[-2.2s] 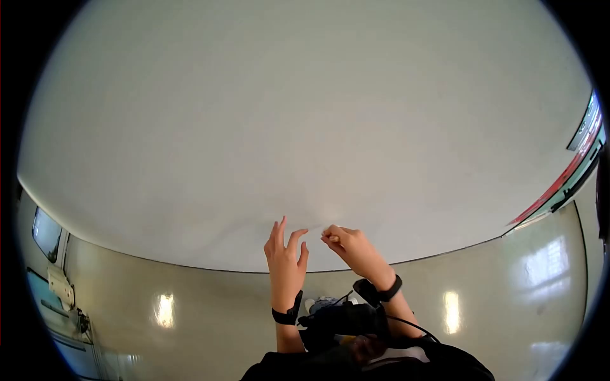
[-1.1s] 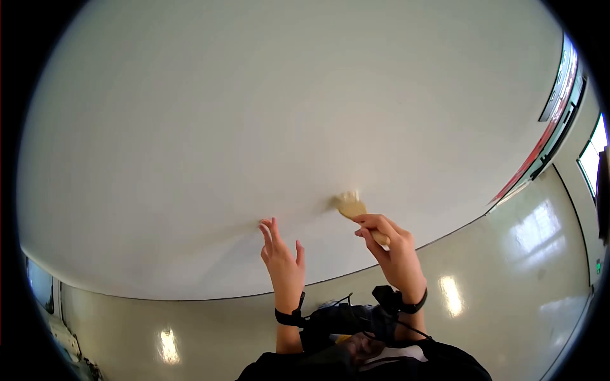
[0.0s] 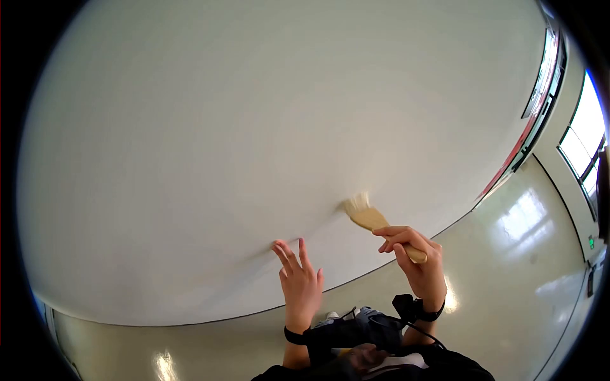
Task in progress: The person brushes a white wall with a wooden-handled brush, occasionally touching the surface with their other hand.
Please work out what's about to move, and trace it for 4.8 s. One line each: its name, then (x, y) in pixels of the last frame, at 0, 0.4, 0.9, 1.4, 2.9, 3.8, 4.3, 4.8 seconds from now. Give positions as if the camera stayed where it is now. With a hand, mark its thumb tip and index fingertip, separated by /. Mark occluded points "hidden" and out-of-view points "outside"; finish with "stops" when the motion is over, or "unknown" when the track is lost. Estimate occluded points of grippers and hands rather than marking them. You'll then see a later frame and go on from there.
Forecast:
wooden-handled paint brush: (381, 228) (450, 148) (443, 197) (391, 244) (456, 192) (515, 125) (484, 175) (449, 207)
left hand: (319, 269)/(299, 239) (325, 264)/(300, 236) (319, 261)/(311, 248) (336, 263)/(332, 252) (348, 272)/(348, 264) (388, 264)/(389, 257) (399, 263)/(400, 256) (402, 258)/(403, 253)
right hand: (394, 246)/(392, 246) (451, 193)/(452, 194) (443, 230)/(454, 227) (389, 255)/(391, 250) (455, 208)/(462, 204) (513, 151)/(516, 144) (487, 187)/(487, 184) (451, 217)/(450, 213)

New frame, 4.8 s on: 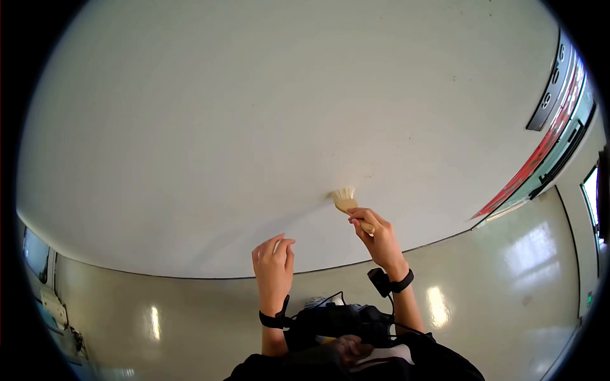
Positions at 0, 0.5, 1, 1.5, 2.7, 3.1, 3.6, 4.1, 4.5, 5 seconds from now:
wooden-handled paint brush: (354, 211) (342, 207) (319, 193) (339, 211) (393, 209) (415, 191) (438, 97) (416, 169) (431, 141) (466, 110)
left hand: (289, 248)/(292, 243) (265, 247)/(268, 243) (267, 248)/(270, 245) (261, 254)/(264, 250) (332, 241)/(335, 237) (359, 242)/(362, 236) (354, 232)/(357, 226) (330, 239)/(333, 234) (336, 237)/(339, 232) (336, 239)/(339, 234)
right hand: (354, 223)/(355, 218) (340, 223)/(340, 218) (318, 226)/(314, 217) (339, 239)/(335, 232) (392, 232)/(394, 225) (412, 211)/(414, 203) (431, 144)/(438, 114) (416, 196)/(419, 182) (423, 169)/(429, 157) (471, 135)/(468, 129)

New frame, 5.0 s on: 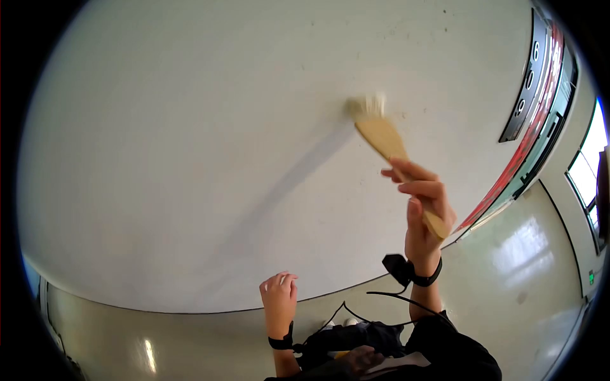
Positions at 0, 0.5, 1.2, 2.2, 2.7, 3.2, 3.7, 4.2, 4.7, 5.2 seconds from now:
wooden-handled paint brush: (398, 162) (447, 154) (470, 141) (391, 225) (378, 214) (376, 246) (382, 243) (412, 210) (453, 204) (431, 228)
left hand: (292, 284)/(294, 278) (297, 281)/(300, 275) (306, 280)/(310, 274) (314, 285)/(318, 279) (310, 285)/(315, 280) (302, 291)/(304, 289) (291, 295)/(292, 297) (315, 294)/(316, 295) (350, 285)/(353, 286) (362, 280)/(365, 282)
right hand: (404, 192)/(401, 185) (463, 194)/(456, 181) (482, 172)/(475, 168) (394, 239)/(395, 237) (379, 246)/(384, 241) (378, 259)/(379, 256) (382, 249)/(382, 247) (414, 230)/(412, 230) (459, 226)/(454, 223) (433, 237)/(431, 237)

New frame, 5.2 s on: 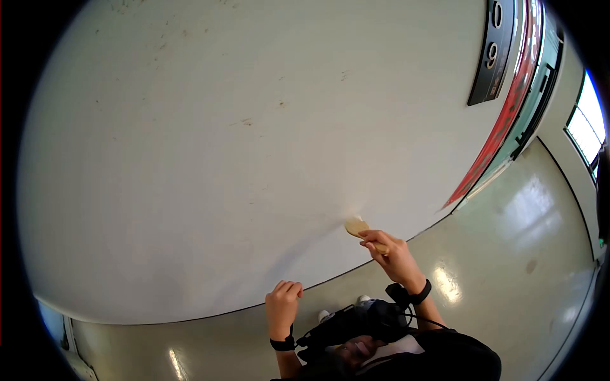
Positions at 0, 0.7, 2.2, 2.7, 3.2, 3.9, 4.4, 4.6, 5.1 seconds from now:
wooden-handled paint brush: (367, 235) (389, 223) (449, 106) (500, 87) (494, 123) (480, 116) (453, 173) (471, 151) (448, 173)
left hand: (295, 292)/(297, 295) (332, 300)/(334, 301) (294, 286)/(296, 290) (354, 256)/(358, 258) (425, 237)/(429, 238) (517, 258)/(528, 260) (504, 230)/(507, 231) (510, 242)/(517, 230) (382, 204)/(372, 175)
right hand: (369, 247)/(367, 246) (391, 233)/(389, 227) (459, 135)/(450, 131) (522, 125)/(500, 112) (527, 142)/(503, 142) (501, 150)/(483, 141) (461, 181)/(458, 182) (488, 170)/(476, 168) (455, 194)/(455, 189)

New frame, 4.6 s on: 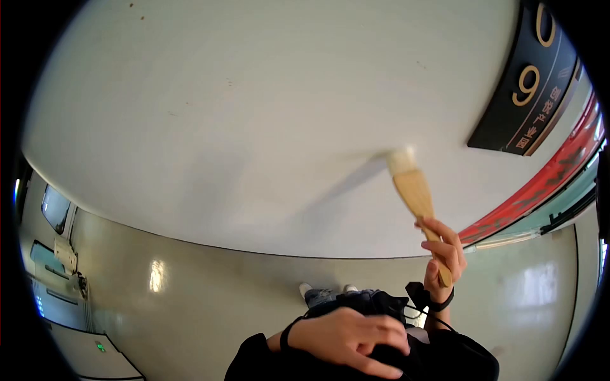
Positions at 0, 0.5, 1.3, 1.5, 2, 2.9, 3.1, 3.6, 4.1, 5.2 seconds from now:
wooden-handled paint brush: (424, 214) (403, 222) (381, 224) (369, 229) (322, 227) (332, 246) (347, 246) (346, 253) (345, 254) (340, 264)
left hand: (381, 360)/(397, 358) (307, 218)/(299, 185) (301, 219)/(300, 187) (297, 218)/(300, 190) (212, 228)/(204, 204) (273, 235)/(263, 217) (305, 239)/(296, 225) (309, 233)/(303, 223) (307, 252)/(310, 246) (299, 309)/(304, 307)
right hand: (428, 253)/(422, 240) (399, 251)/(398, 246) (374, 252)/(376, 240) (367, 248)/(366, 238) (322, 270)/(328, 245) (343, 271)/(341, 263) (355, 276)/(352, 264) (342, 270)/(345, 265) (345, 265)/(347, 261) (340, 269)/(339, 267)

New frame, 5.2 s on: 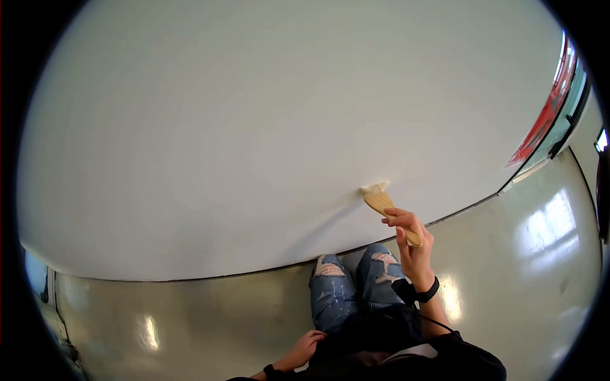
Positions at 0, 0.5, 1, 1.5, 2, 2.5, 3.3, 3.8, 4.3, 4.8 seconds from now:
wooden-handled paint brush: (391, 213) (385, 214) (378, 208) (368, 208) (356, 219) (360, 223) (342, 238) (371, 218) (370, 227) (380, 218)
left hand: (319, 342)/(325, 335) (322, 345)/(325, 337) (326, 348)/(324, 339) (316, 332)/(318, 329) (331, 212)/(328, 201) (308, 200)/(301, 187) (303, 213)/(299, 200) (308, 211)/(302, 197) stops
right hand: (397, 224)/(392, 224) (388, 229)/(386, 225) (388, 212)/(384, 211) (379, 217)/(378, 215) (359, 230)/(362, 220) (361, 232)/(359, 231) (343, 240)/(343, 239) (375, 228)/(372, 229) (369, 222)/(369, 226) (388, 220)/(381, 220)

